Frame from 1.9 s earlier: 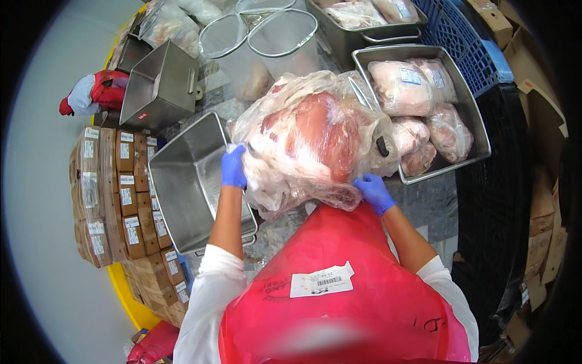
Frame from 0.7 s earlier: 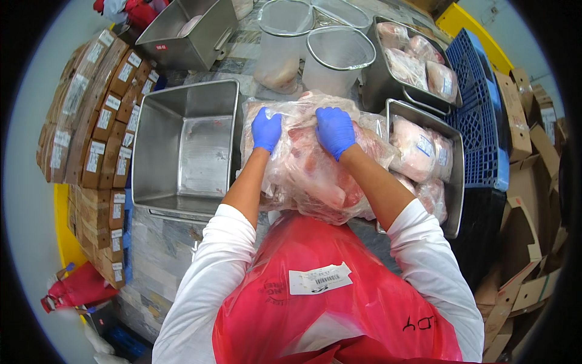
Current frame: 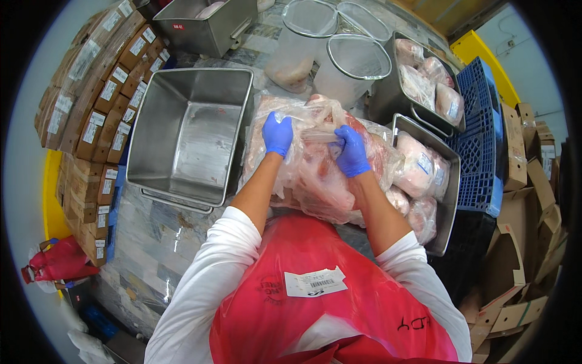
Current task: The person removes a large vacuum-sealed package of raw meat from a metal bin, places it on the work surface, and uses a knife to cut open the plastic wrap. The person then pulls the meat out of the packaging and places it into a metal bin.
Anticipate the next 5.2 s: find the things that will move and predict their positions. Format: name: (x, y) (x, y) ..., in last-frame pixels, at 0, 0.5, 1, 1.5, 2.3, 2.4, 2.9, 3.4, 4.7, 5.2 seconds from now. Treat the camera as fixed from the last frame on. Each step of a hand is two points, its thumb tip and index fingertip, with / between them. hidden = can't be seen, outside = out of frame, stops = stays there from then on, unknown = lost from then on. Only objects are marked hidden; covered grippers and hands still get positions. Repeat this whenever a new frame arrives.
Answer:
large raw pork leg: (327, 162) (341, 160) (337, 159) (334, 159) (335, 159) (335, 158) (342, 157) (345, 158) (337, 157) (335, 153)
clear plastic meat wrap: (307, 153) (320, 155) (316, 151) (316, 152) (319, 154) (317, 154) (319, 155) (325, 157) (318, 158) (318, 154)
left hand: (288, 118)/(275, 112) (312, 121)/(313, 117) (307, 132)/(296, 119) (306, 118)/(301, 118) (305, 118)/(299, 118) (304, 118)/(298, 118) (297, 119)/(292, 120) (320, 137)/(318, 135) (311, 156)/(296, 136) (312, 154)/(302, 135)
right hand: (335, 131)/(339, 139) (342, 157)/(350, 162) (328, 128)/(332, 123) (329, 126)/(332, 124) (327, 126)/(331, 123) (323, 125)/(327, 123) (329, 141)/(328, 143) (334, 137)/(330, 139) (324, 146)/(323, 147) (319, 136)/(323, 134)

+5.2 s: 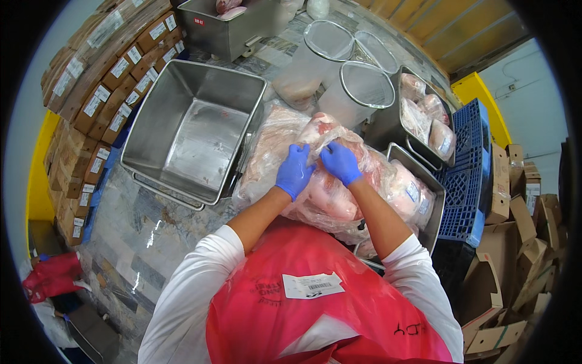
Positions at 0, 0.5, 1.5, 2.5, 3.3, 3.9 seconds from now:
clear plastic meat wrap: (318, 167) (324, 171) (316, 166) (300, 172) (294, 177) (308, 174)
left hand: (313, 167)/(306, 148) (316, 175)/(312, 171) (307, 174)/(306, 168) (276, 144)/(281, 142) (263, 147)/(267, 151) (300, 146)/(297, 147)
right hand: (322, 152)/(326, 150) (322, 144)/(325, 138) (306, 171)/(308, 174) (318, 160)/(320, 158) (313, 150)/(313, 150) (312, 152)/(316, 151)

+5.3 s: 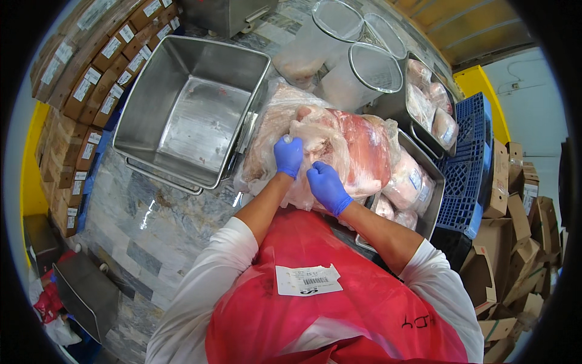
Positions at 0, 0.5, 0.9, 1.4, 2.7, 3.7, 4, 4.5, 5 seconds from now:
large raw pork leg: (342, 153) (342, 153) (343, 154) (340, 153) (337, 151) (328, 152) (328, 151) (325, 149) (322, 148)
clear plastic meat wrap: (315, 157) (315, 156) (314, 156) (309, 162) (299, 176) (280, 182) (292, 183) (295, 181) (289, 182)
left hand: (296, 140)/(297, 142) (295, 139)/(296, 141) (290, 140)/(291, 144) (303, 164)/(300, 168) (270, 177)/(273, 180) (244, 188)/(249, 183) (280, 184)/(286, 182) (288, 183)/(291, 176) (292, 184)/(291, 173)
right hand: (311, 169)/(313, 174) (303, 174)/(306, 178) (297, 179)/(300, 181) (289, 188)/(291, 185) (286, 201)/(289, 198) (362, 189)/(364, 185) (368, 185)/(364, 177) (363, 176)/(358, 171) (364, 175)/(359, 171)

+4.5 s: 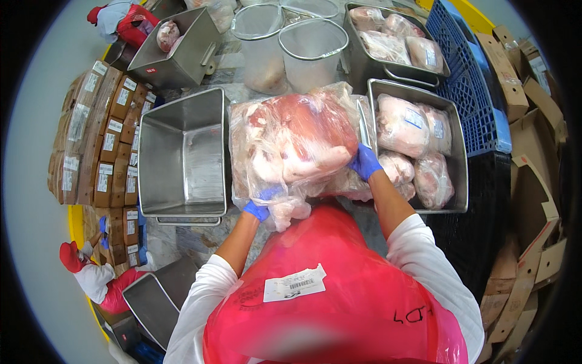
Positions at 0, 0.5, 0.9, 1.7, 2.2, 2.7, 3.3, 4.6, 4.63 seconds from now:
large raw pork leg: (302, 136) (305, 137) (302, 146) (301, 123) (296, 125) (310, 119) (307, 118) (293, 152) (289, 156)
clear plastic meat wrap: (286, 178) (287, 181) (282, 191) (240, 185) (229, 168) (257, 151) (271, 165) (257, 199) (253, 198)
left hand: (277, 183)/(281, 175) (286, 182)/(285, 172) (260, 183)/(261, 175) (203, 178)/(209, 173) (188, 153)/(193, 149) (229, 130)/(240, 129) (245, 153)/(260, 150) (244, 180)/(250, 177) (240, 181)/(247, 176)
right hand: (353, 143)/(345, 141) (361, 142)/(355, 140) (348, 175)/(343, 178) (280, 206)/(286, 205) (258, 184)/(266, 178) (269, 155)/(274, 131) (285, 140)/(288, 123) (333, 140)/(342, 137) (329, 144)/(339, 139)

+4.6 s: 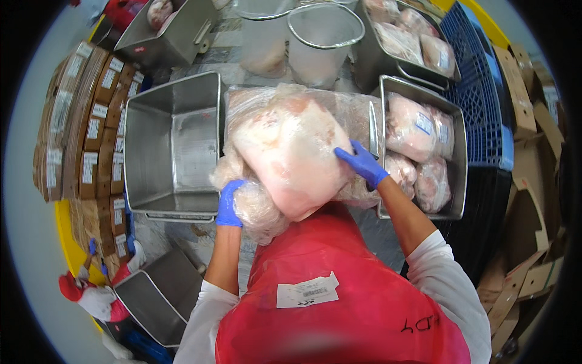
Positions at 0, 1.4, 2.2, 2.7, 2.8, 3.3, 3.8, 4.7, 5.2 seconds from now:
large raw pork leg: (293, 157) (329, 111) (336, 124) (333, 126) (333, 126) (333, 126) (333, 126) (333, 133) (335, 137)
clear plastic meat wrap: (253, 202) (225, 195) (193, 203) (282, 178) (288, 180) (250, 169) (261, 179) (285, 175) (253, 176)
left hand: (239, 183)/(246, 177) (152, 227)/(157, 211) (129, 211)/(131, 198) (268, 177)/(264, 154) (283, 188)/(284, 163) (273, 184)/(275, 171) (255, 170)/(256, 159) (290, 173)/(287, 161) (242, 171)/(249, 164)
right hand: (339, 148)/(347, 141) (377, 113)/(367, 108) (316, 198)/(305, 185) (338, 207)/(336, 206) (332, 205)/(327, 204) (266, 204)/(265, 195) (312, 190)/(314, 183) (302, 167)/(303, 130) (304, 170)/(306, 129)

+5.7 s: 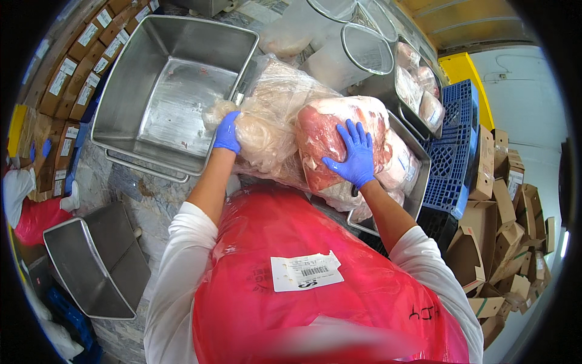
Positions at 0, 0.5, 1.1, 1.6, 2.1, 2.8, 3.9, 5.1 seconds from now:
large raw pork leg: (342, 143) (340, 142) (327, 139) (327, 139) (324, 143) (298, 136) (193, 98) hidden
clear plastic meat wrap: (253, 136) (301, 75) outside (383, 65) (365, 74) hidden hidden hidden
left hand: (237, 111)/(246, 110) (304, 32)/(308, 38) outside (343, 53)/(326, 55) (282, 114)/(300, 120) (241, 107)/(259, 111) (205, 135)/(208, 143) (211, 140)/(202, 141)

